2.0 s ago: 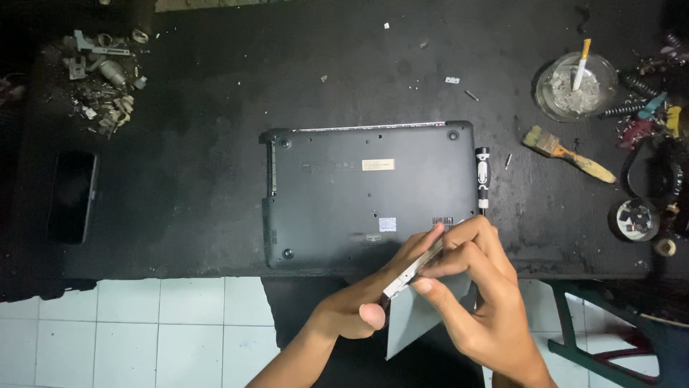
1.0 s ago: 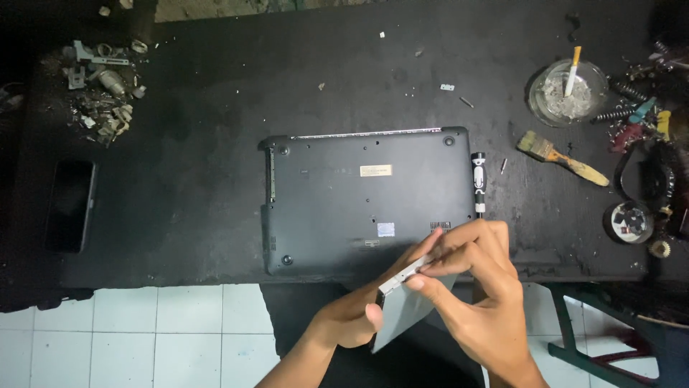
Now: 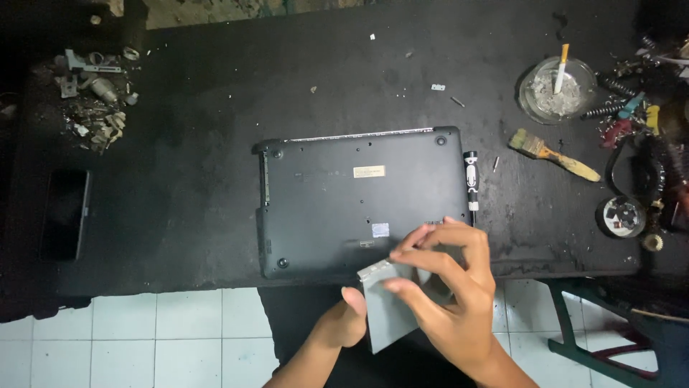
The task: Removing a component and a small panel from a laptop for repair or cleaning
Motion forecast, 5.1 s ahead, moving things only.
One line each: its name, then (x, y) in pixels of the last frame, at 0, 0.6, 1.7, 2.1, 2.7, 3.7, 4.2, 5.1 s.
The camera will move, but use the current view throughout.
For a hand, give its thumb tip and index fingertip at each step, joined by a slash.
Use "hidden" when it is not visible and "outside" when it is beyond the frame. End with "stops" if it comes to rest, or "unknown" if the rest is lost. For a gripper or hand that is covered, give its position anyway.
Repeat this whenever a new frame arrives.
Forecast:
silver laptop optical drive: (396, 299) (395, 279) (370, 236) (389, 241) (383, 260) (389, 273) (385, 272) (405, 243)
left hand: (335, 287)/(419, 230) (328, 275)/(401, 231) (330, 240)/(335, 214) (356, 253)/(354, 229) (368, 263)/(366, 254) (368, 280)/(354, 273) (370, 280)/(361, 267) (356, 246)/(339, 232)
right hand: (385, 277)/(398, 258) (439, 250)/(423, 245) (426, 256)/(417, 247) (447, 253)/(441, 248) (432, 270)/(434, 257) (434, 275)/(452, 254) (423, 278)/(425, 268) (438, 247)/(429, 240)

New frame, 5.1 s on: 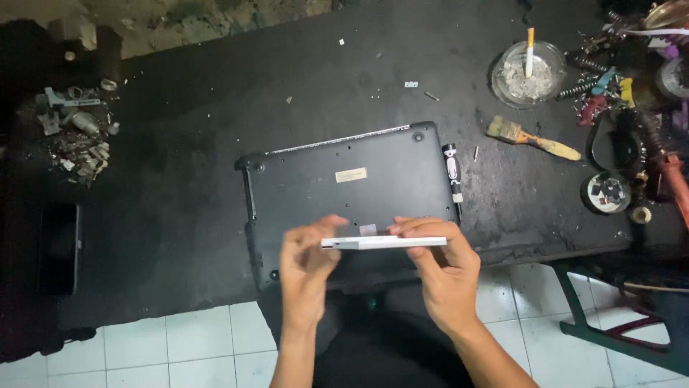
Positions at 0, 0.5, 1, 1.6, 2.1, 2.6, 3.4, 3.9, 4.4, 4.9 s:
silver laptop optical drive: (383, 242) (389, 239) (388, 244) (375, 232) (397, 236) (378, 245) (350, 208) stops
black and white screwdriver: (453, 179) (453, 179) (453, 179) (453, 179) (453, 179) (453, 179) (453, 179) (465, 169) (494, 117) (420, 49)
left hand: (338, 251)/(320, 238) (388, 246)/(386, 233) (387, 249)/(386, 243) (353, 241)/(346, 216) (355, 244)/(357, 241) (340, 251)/(351, 234) (325, 212)/(332, 198) (319, 213)/(310, 190) (313, 216)/(311, 195) (316, 216)/(312, 195)
right hand: (414, 244)/(406, 237) (415, 238)/(397, 234) (411, 239)/(399, 238) (395, 233)/(404, 210) (423, 235)/(422, 228) (411, 254)/(404, 249) (456, 176)/(466, 150) (466, 167)/(483, 120) (487, 121)/(532, 85) (404, 56)/(444, 16)

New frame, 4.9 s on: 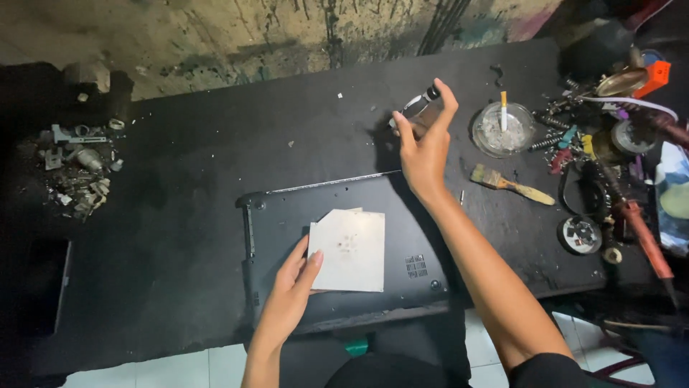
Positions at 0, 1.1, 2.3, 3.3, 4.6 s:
silver laptop optical drive: (347, 250) (347, 249) (378, 250) (388, 248) (377, 248)
black and white screwdriver: (413, 108) (394, 118) (516, 234) (524, 287) (467, 307)
left hand: (319, 255)/(313, 234) (327, 261)/(310, 228) (381, 298)/(334, 232) (424, 291)/(419, 289) (413, 284)/(413, 279)
right hand: (400, 114)/(434, 84) (384, 125)/(411, 93) (517, 238)/(569, 215) (507, 279)/(597, 270) (435, 303)/(512, 327)

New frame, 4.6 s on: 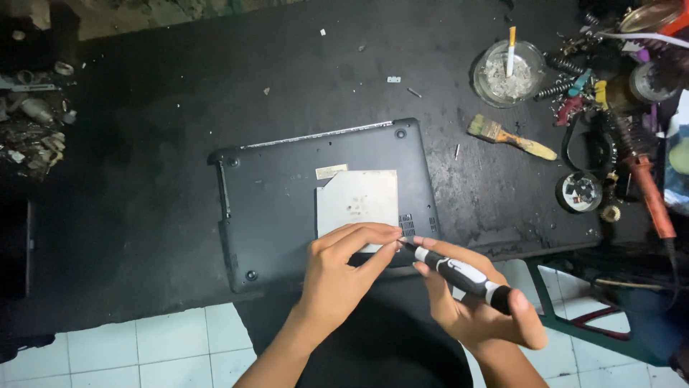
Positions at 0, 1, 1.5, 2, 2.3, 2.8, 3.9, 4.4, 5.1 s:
black and white screwdriver: (454, 272) (459, 244) (483, 246) (474, 209) (451, 197) (444, 192) (426, 197) (429, 186) (426, 186)
left hand: (397, 246)/(397, 241) (398, 248)/(399, 207) (398, 223)/(390, 197) (396, 223)/(393, 189) (392, 222)/(398, 188) (393, 216)/(394, 186) stops
right hand: (419, 268)/(502, 298) (437, 247)/(488, 241) (462, 249)/(523, 234) (450, 212)/(519, 200) (425, 194)/(495, 181) (424, 193)/(479, 179) (418, 206)/(443, 182) (414, 198)/(453, 164) (418, 193)/(447, 159)

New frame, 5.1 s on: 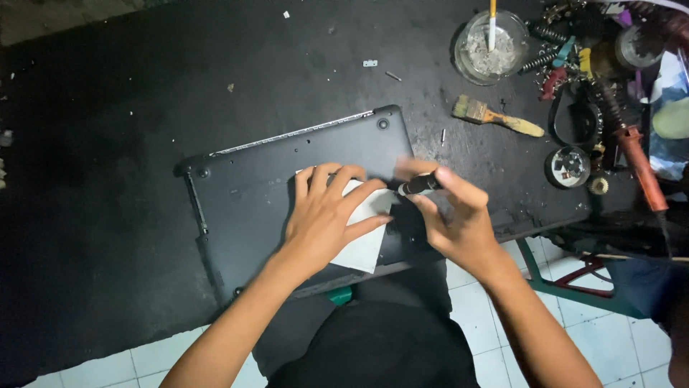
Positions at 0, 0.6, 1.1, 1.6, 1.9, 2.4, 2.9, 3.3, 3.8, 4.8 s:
black and white screwdriver: (417, 186) (416, 196) (418, 193) (417, 189) (420, 196) (419, 192) (417, 190) (415, 191) (418, 191) (470, 218)
right hand: (408, 193)/(438, 158) (408, 199)/(436, 185) (409, 198)/(435, 178) (408, 194)/(435, 172) (414, 201)/(444, 183) (411, 194)/(446, 179) (407, 195)/(433, 173) (398, 202)/(414, 176) (402, 196)/(436, 173) (456, 222)/(511, 198)

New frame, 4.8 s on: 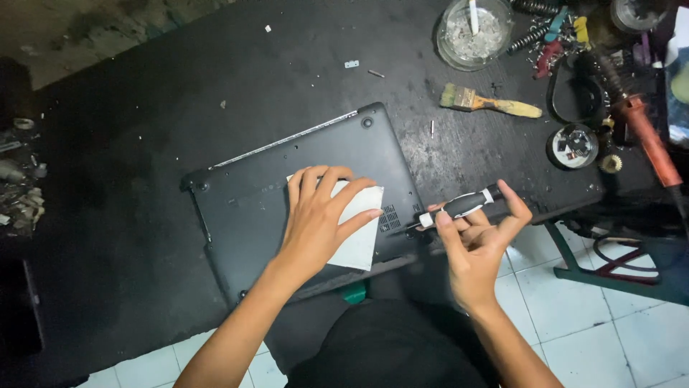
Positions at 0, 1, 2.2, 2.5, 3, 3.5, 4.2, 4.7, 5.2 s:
silver laptop optical drive: (337, 220) (340, 222) (331, 195) (338, 190) (345, 190) stops
black and white screwdriver: (455, 209) (448, 272) (426, 309) (425, 309) (422, 307) (422, 305) (450, 318) (464, 308) (460, 311)
left hand: (376, 210)/(373, 188) (381, 266)/(370, 177) (328, 248)/(338, 206) (350, 256)/(351, 206) (312, 114)/(311, 122) (312, 84)/(307, 91) (299, 159)/(304, 171) (364, 270)/(374, 286) (363, 283)/(380, 289)
right hand: (441, 215)/(496, 185) (450, 269)/(460, 222) (421, 294)/(411, 272) (419, 295)/(410, 273) (417, 294)/(409, 271) (418, 291)/(409, 270) (445, 314)/(432, 276) (446, 311)/(559, 323) (439, 312)/(554, 325)

